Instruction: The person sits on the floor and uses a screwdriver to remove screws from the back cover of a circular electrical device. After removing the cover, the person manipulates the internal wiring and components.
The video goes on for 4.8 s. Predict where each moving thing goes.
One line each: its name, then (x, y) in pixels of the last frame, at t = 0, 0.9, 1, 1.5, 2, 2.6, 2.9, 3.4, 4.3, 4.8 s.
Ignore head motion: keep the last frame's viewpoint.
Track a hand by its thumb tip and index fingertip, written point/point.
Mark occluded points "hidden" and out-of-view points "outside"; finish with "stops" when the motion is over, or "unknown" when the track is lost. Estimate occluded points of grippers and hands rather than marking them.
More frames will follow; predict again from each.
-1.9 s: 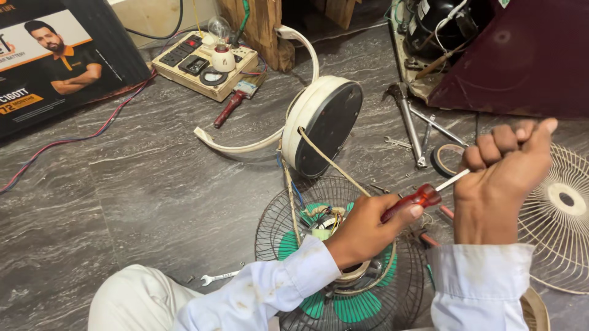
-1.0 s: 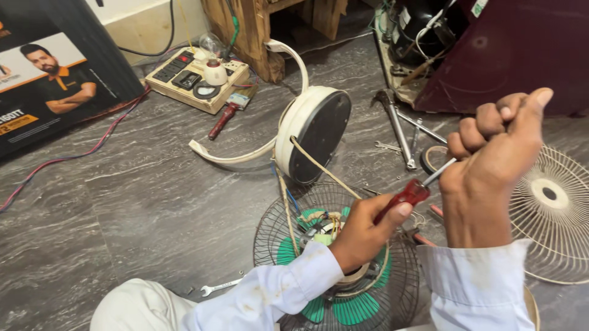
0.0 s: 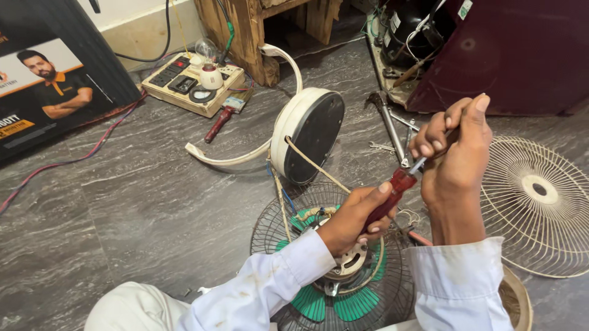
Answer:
red-handled screwdriver: (405, 178) (369, 133) (377, 138) (384, 143) (383, 146) (387, 161) (385, 162) (372, 169) (407, 157) (425, 167)
round white fan base with black cover: (308, 136) (308, 136) (308, 136) (326, 122) (338, 122) (342, 132) (340, 135) (330, 141) (340, 94) (309, 118)
left hand: (385, 182)/(391, 216) (380, 151)/(393, 157) (377, 146)/(372, 153) (338, 125)/(294, 109) (343, 114)/(308, 107) (347, 126)/(305, 117) (344, 125)/(301, 118) (331, 134)/(295, 123) (299, 140)/(284, 129) (281, 167)/(296, 157)
right hand: (491, 100)/(456, 125) (388, 162)/(379, 148) (399, 164)/(392, 148) (411, 159)/(404, 148) (410, 165)/(403, 150) (417, 181)/(409, 166) (411, 184)/(405, 168) (407, 179)/(391, 194) (475, 176)/(451, 163) (419, 201)/(424, 187)

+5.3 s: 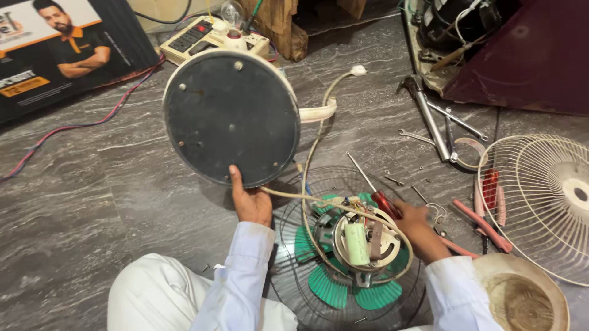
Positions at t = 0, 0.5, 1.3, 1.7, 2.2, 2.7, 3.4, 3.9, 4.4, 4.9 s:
red-handled screwdriver: (378, 197) (379, 157) (392, 117) (347, 160) (294, 148) (289, 146) (318, 154) (317, 132) (274, 144) (270, 145)
round white fan base with black cover: (232, 118) (246, 132) (252, 147) (245, 159) (240, 159) (241, 151) (244, 141) (245, 137) (270, 113) (267, 113)
fan motor with green blades and black grille: (357, 246) (364, 220) (323, 200) stops
left hand: (229, 171)/(241, 159) (246, 175)/(241, 168) (276, 119)/(254, 93) (274, 123)/(243, 118) (249, 132)/(260, 104) (260, 127)/(252, 98) (287, 132)/(286, 98) (248, 75)/(233, 53) (255, 112)/(224, 85) (258, 108)/(228, 89)
right hand: (381, 219)/(388, 207) (379, 180)/(386, 163) (399, 129)/(402, 126) (345, 166)/(352, 153) (312, 161)/(317, 142) (304, 160)/(310, 141) (327, 161)/(337, 148) (324, 145)/(329, 131) (283, 155)/(291, 141) (278, 157)/(287, 143)

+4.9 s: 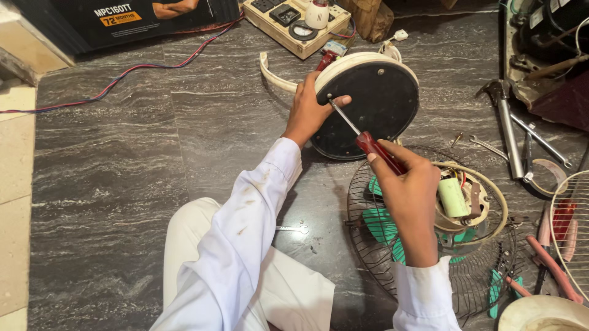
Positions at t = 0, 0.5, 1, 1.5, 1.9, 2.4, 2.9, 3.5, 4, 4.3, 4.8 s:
red-handled screwdriver: (365, 142) (364, 138) (357, 138) (355, 139) (352, 141) (350, 142) (356, 136) (343, 144) (340, 141) (340, 147) (340, 141)
left hand: (351, 98)/(321, 71) (350, 92)/(321, 76) (353, 92)/(320, 76) (353, 94)/(320, 74) (353, 98)/(320, 74) (349, 100)/(319, 75) (351, 99)/(318, 76) (350, 101)/(317, 77) (345, 101)/(311, 77) stops
right hand: (373, 156)/(383, 143) (369, 153)/(379, 139) (358, 155)/(367, 138) (369, 147)/(355, 144) (355, 153)/(348, 139) (345, 159)/(352, 133) (366, 154)/(359, 133) (343, 160)/(354, 137) (349, 145)/(329, 144) (342, 167)/(352, 149) (357, 146)/(340, 139)

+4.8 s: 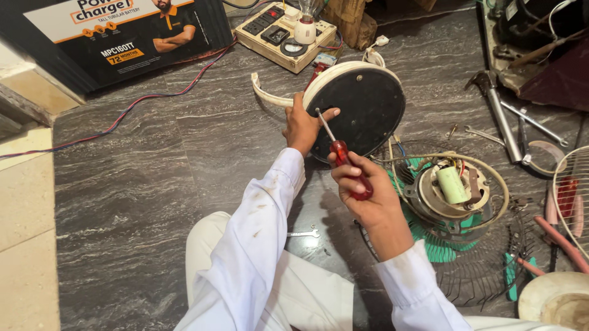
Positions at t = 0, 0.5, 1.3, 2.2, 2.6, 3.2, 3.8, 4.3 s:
red-handled screwdriver: (339, 149) (339, 153) (340, 153) (343, 150) (335, 150) (346, 142) (344, 135) (336, 139)
right hand: (356, 152)/(339, 147) (339, 169)/(342, 145) (354, 159)/(339, 153) (360, 159)/(374, 139) (332, 168)/(330, 158) (355, 161)/(365, 152) (354, 157)/(359, 147) (339, 163)/(341, 151)

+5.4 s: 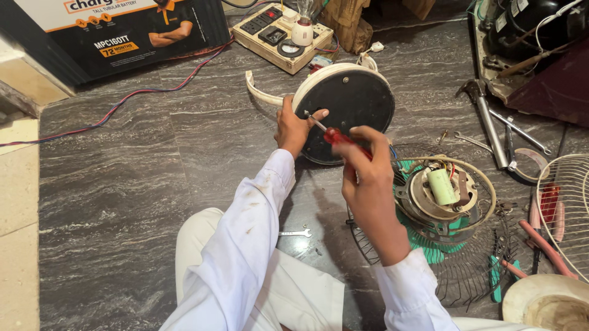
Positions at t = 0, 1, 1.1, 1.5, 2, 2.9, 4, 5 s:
red-handled screwdriver: (333, 136) (337, 125) (340, 126) (336, 132) (334, 136) (335, 133) (335, 151) (336, 173)
small metal screw: (306, 113) (306, 105) (307, 105) (309, 107) (306, 104) (308, 105) (285, 119) (305, 225)
left hand: (329, 113)/(292, 96) (311, 116)/(310, 102) (312, 119)/(316, 107) (312, 117)/(316, 110) (310, 117)/(306, 91) (313, 116)/(320, 101) (282, 119)/(283, 116) (324, 157)/(299, 127)
right hand: (342, 161)/(346, 145) (350, 149)/(355, 134) (352, 150)/(365, 131) (344, 155)/(360, 133) (347, 164)/(349, 147) (350, 157)/(347, 136) (348, 161)/(355, 148) (340, 181)/(351, 187)

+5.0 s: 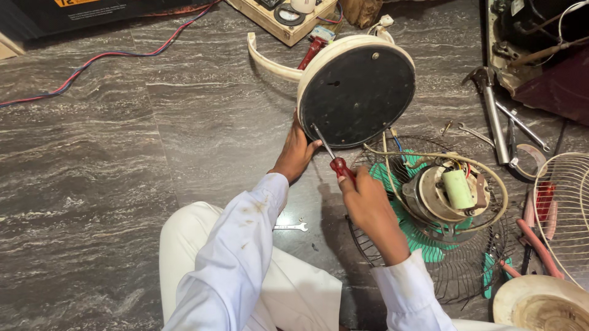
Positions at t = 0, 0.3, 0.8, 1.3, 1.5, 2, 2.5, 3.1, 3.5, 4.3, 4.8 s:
red-handled screwdriver: (339, 165) (333, 171) (335, 167) (334, 168) (336, 168) (333, 168) (329, 170) (327, 165) (331, 163) (352, 158) (346, 163)
round white fan base with black cover: (356, 92) (357, 91) (357, 91) (358, 90) (359, 90) (358, 90) (358, 90) (357, 89) (365, 88) (378, 84) (379, 84)
left hand: (322, 143)/(296, 108) (323, 141)/(298, 108) (323, 133)/(301, 111) (320, 133)/(301, 112) (316, 132)/(299, 113) (318, 130)/(300, 115) (318, 131)/(300, 117) (318, 123)/(295, 108) (325, 123)/(299, 88) (326, 120)/(313, 84) (326, 123)/(312, 85)
right hand: (343, 175)/(353, 180) (337, 180)/(350, 189) (339, 179)/(353, 185) (335, 181)/(348, 186) (337, 180)/(349, 185) (335, 180)/(344, 193) (325, 187)/(339, 192) (334, 175)/(328, 180) (334, 175)/(328, 171) (367, 176)/(355, 160) (351, 176)/(353, 159)

